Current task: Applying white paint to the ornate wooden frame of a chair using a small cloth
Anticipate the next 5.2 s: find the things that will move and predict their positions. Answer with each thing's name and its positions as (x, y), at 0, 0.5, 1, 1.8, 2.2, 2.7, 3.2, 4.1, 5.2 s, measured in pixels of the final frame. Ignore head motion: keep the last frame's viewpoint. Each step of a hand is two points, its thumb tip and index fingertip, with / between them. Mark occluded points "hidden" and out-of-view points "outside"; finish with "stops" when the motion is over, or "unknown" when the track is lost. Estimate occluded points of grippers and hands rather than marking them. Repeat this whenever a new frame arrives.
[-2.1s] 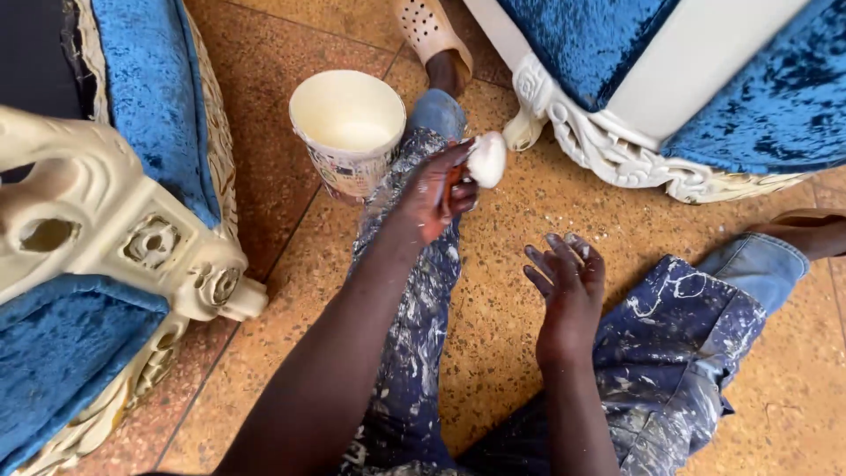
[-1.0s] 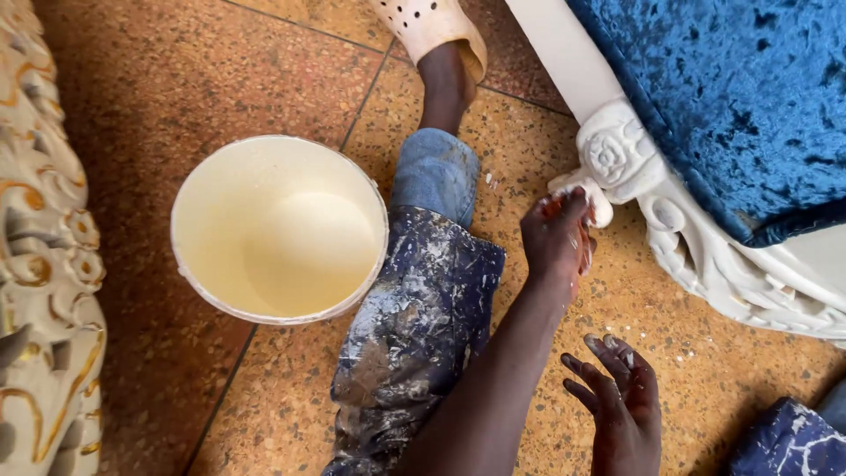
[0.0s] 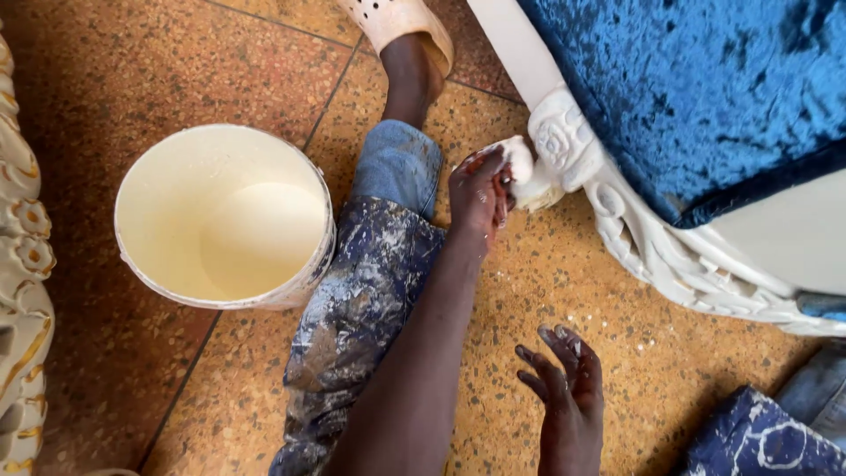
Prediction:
small paint-soaked orange cloth: (512, 163) (492, 202) (524, 205) (516, 202) (500, 198) (531, 206) (538, 183) (549, 187) (282, 212)
left hand: (503, 159)/(503, 160) (497, 177)/(492, 185) (532, 213)/(527, 207) (518, 223)/(517, 206) (489, 231)/(495, 199) (526, 233)/(534, 211) (535, 223)/(529, 197) (547, 222)/(541, 188) (274, 217)/(278, 205)
right hand: (546, 363)/(562, 335) (541, 372)/(556, 347) (540, 375)/(553, 348) (596, 447)/(596, 408) (615, 460)/(606, 417) (603, 445)/(597, 407) (579, 442)/(576, 409) (536, 445)/(548, 414) (245, 341)/(319, 280)

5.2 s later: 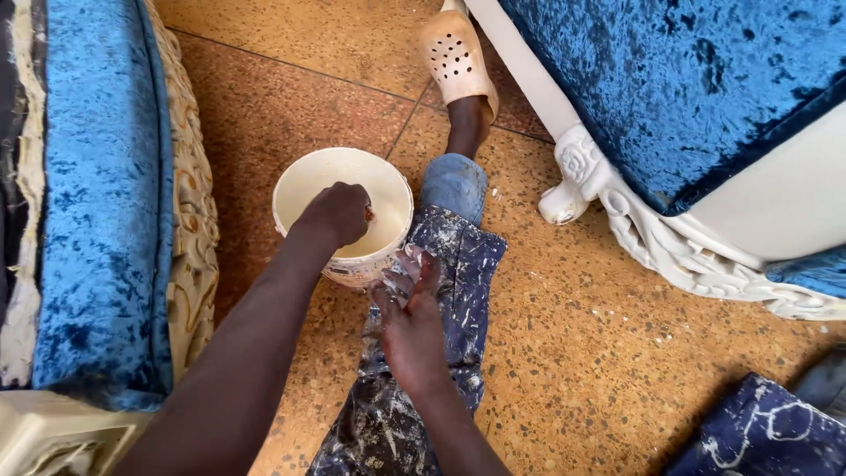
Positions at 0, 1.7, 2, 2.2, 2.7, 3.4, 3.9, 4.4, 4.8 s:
small paint-soaked orange cloth: (368, 214) (600, 221) (586, 233) (598, 235) (620, 223) (571, 245) (596, 218) (542, 212) (573, 222)
left hand: (363, 217)/(364, 210) (593, 220)/(602, 217) (582, 232)/(593, 233) (588, 236)/(602, 238) (612, 215)/(618, 210) (550, 244)/(563, 244) (605, 223)/(596, 212) (549, 216)/(545, 216) (558, 219)/(567, 220)
right hand: (375, 282)/(416, 248) (639, 394)/(638, 369) (652, 403)/(647, 377) (647, 395)/(641, 369) (657, 415)/(652, 387) (648, 416)/(647, 388) (668, 410)/(657, 385) (685, 426)/(680, 401) (663, 420)/(660, 397)

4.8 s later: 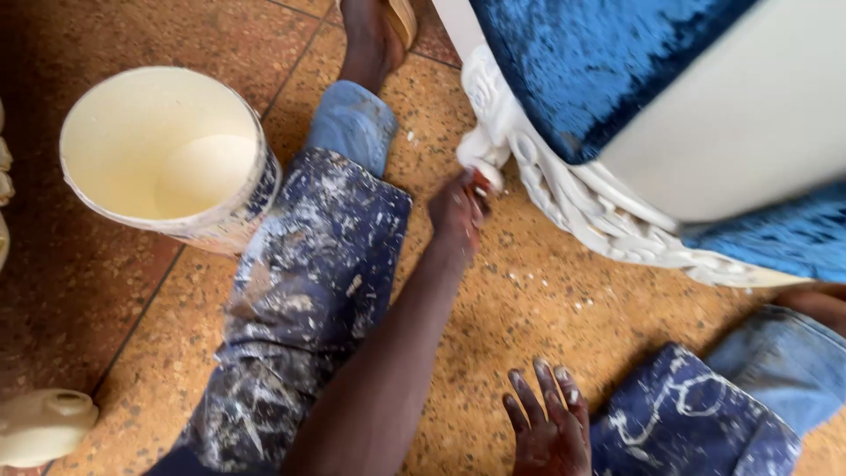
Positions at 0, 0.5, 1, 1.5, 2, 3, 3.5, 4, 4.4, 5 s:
small paint-soaked orange cloth: (482, 178) (466, 172) (471, 149) (491, 129) (463, 156) (453, 154) (494, 182) (525, 182) (518, 177) (523, 192)
left hand: (465, 175)/(475, 176) (450, 174)/(460, 170) (481, 155)/(479, 149) (490, 119)/(491, 124) (445, 147)/(444, 153) (458, 156)/(460, 157) (473, 174)/(488, 179) (507, 182)/(513, 182) (499, 174)/(508, 179) (509, 185)/(514, 185)
right hand: (557, 403)/(561, 377) (540, 396)/(541, 362) (522, 369)/(523, 344) (544, 356)/(528, 332) (495, 286)/(502, 270) (500, 282)/(506, 269) (499, 276)/(501, 249) (544, 324)/(549, 298) (548, 331)/(551, 303) (527, 328)/(534, 302)

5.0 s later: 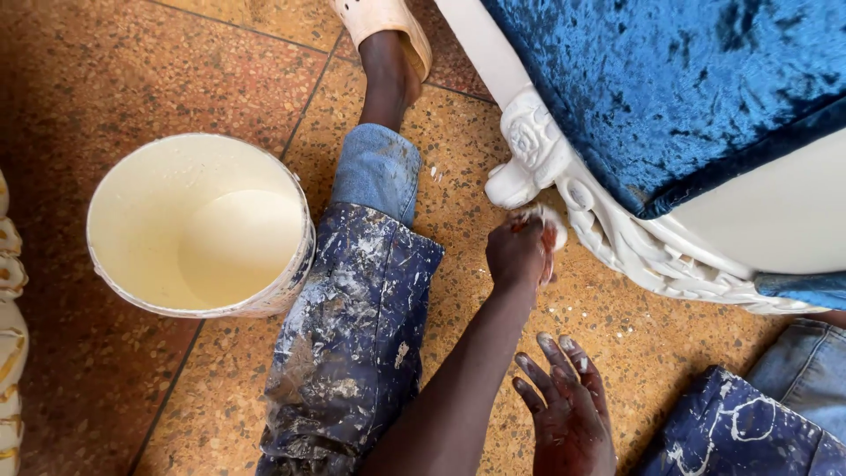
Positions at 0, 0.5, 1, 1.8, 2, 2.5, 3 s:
small paint-soaked orange cloth: (549, 229) (501, 213) (501, 207) (481, 162) (501, 187) (506, 146) (528, 122)
left hand: (535, 223)/(538, 221) (506, 225)/(499, 224) (482, 202)/(490, 207) (502, 163)/(487, 165) (520, 188)/(519, 169) (521, 164)/(518, 130) (518, 159)/(536, 112)
right hand: (566, 382)/(569, 349) (571, 390)/(573, 355) (588, 400)/(586, 363) (557, 383)/(554, 351) (553, 381)/(548, 348) (546, 382)/(549, 344) (536, 385)/(539, 346)

